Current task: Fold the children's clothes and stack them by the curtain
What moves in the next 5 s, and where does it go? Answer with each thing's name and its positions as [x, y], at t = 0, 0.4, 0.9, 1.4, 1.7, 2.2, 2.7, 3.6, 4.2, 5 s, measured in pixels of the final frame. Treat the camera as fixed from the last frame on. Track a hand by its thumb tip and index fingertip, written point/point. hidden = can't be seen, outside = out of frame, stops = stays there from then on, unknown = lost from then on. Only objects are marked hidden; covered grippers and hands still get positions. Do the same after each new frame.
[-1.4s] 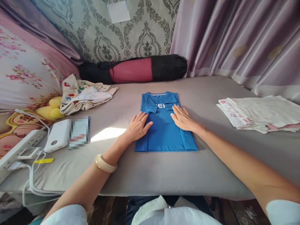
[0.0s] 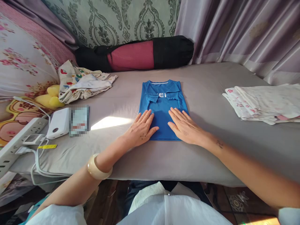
blue children's shirt: [164, 110] [164, 110] [164, 110] [164, 110] [164, 110] [164, 106] [164, 103] stops
left hand: [159, 128]/[155, 115] [164, 137]/[162, 121] [153, 142]/[155, 125] [142, 139]/[145, 138] [137, 137]/[145, 135] [141, 124]/[142, 122] [144, 117]/[141, 117] [161, 129]/[163, 116] [160, 126]/[164, 115] [158, 125]/[162, 116]
right hand: [169, 123]/[168, 112] [166, 131]/[161, 120] [179, 135]/[174, 119] [192, 138]/[188, 139] [198, 134]/[187, 134] [192, 126]/[184, 122] [187, 118]/[186, 116] [170, 132]/[162, 118] [167, 134]/[160, 121] [173, 131]/[165, 119]

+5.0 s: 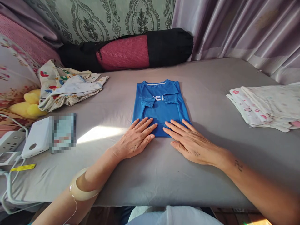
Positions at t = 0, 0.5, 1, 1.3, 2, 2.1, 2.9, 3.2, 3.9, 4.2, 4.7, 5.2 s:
blue children's shirt: [160, 108] [160, 108] [160, 108] [160, 108] [160, 108] [160, 108] [160, 106] [161, 107] [161, 118] [161, 110] [160, 102] [160, 101]
left hand: [154, 137]/[159, 125] [147, 128]/[146, 116] [154, 139]/[159, 125] [154, 141]/[159, 127] [154, 139]/[156, 137] [154, 138]/[156, 137] [137, 131]/[147, 125] [133, 128]/[144, 122] [133, 128]/[133, 129] [136, 106]/[131, 112] [138, 94]/[138, 97] [139, 90]/[138, 92]
right hand: [172, 144]/[162, 130] [179, 129]/[176, 114] [174, 141]/[164, 127] [174, 144]/[164, 130] [172, 149]/[159, 137] [173, 147]/[160, 136] [192, 126]/[180, 119] [194, 126]/[179, 120] [194, 128]/[192, 131] [186, 107]/[191, 112] [180, 93]/[181, 98] [180, 88]/[181, 90]

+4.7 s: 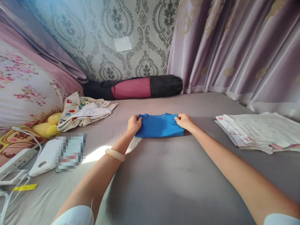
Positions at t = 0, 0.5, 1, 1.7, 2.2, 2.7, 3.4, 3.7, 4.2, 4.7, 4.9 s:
left hand: [141, 118]/[141, 121] [142, 115]/[141, 116] [141, 115]/[139, 116] [157, 124]/[153, 119] [157, 122]/[154, 120] [156, 123]/[154, 116] unknown
right hand: [176, 118]/[177, 122] [176, 114]/[176, 116] [175, 114]/[177, 115] [160, 124]/[158, 118] [160, 122]/[158, 116] [158, 123]/[156, 117] [162, 121]/[163, 115] [166, 117]/[169, 112] [168, 119]/[171, 114] stops

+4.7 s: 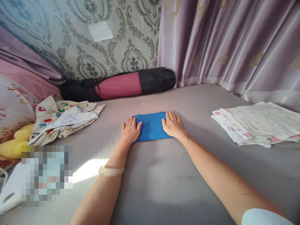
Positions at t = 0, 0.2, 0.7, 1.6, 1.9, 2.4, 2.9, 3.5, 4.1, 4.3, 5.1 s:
left hand: [140, 123]/[135, 118] [141, 122]/[135, 117] [148, 126]/[140, 120] [123, 121]/[126, 118] [122, 120]/[125, 118] [117, 119]/[120, 117] [118, 119]/[121, 117] [129, 120]/[131, 113] [140, 124]/[141, 118] stops
right hand: [164, 119]/[167, 113] [162, 119]/[166, 112] [162, 122]/[166, 114] [140, 124]/[144, 116] [132, 126]/[136, 118] [128, 129]/[131, 120] [127, 123]/[129, 115] [136, 118]/[139, 112] [144, 118]/[146, 112] [150, 119]/[153, 112] [160, 116]/[164, 111]

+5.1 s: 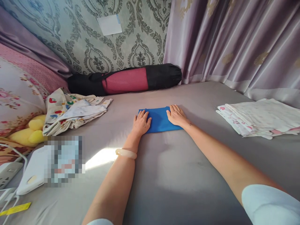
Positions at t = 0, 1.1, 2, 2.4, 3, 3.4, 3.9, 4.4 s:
blue children's shirt: [160, 119] [162, 120] [162, 118] [163, 106] [164, 118] [164, 122] stops
left hand: [150, 118]/[149, 112] [147, 112]/[146, 110] [146, 112]/[146, 108] [144, 99]/[146, 96] [144, 128]/[151, 125] [143, 138]/[155, 133] [162, 119]/[159, 113] [163, 121]/[159, 116]
right hand: [168, 111]/[170, 106] [169, 110]/[167, 107] [172, 109]/[170, 104] [177, 97]/[174, 96] [186, 121]/[179, 121] [189, 132]/[175, 131] [164, 119]/[162, 111] [165, 120]/[162, 114]

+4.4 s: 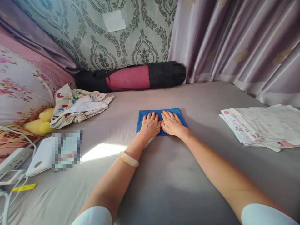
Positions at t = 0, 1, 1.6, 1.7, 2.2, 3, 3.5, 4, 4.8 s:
left hand: [160, 121]/[158, 116] [156, 116]/[150, 110] [152, 116]/[145, 111] [151, 117]/[145, 112] [145, 113]/[145, 112] [119, 115]/[120, 114] [119, 115]/[120, 114] [120, 115]/[121, 114] [140, 113]/[140, 111]
right hand: [162, 121]/[161, 114] [168, 115]/[170, 108] [172, 114]/[175, 108] [172, 115]/[174, 109] [169, 115]/[173, 108] [153, 121]/[159, 114] [140, 118]/[144, 110] [140, 119]/[143, 111] [146, 115]/[148, 108]

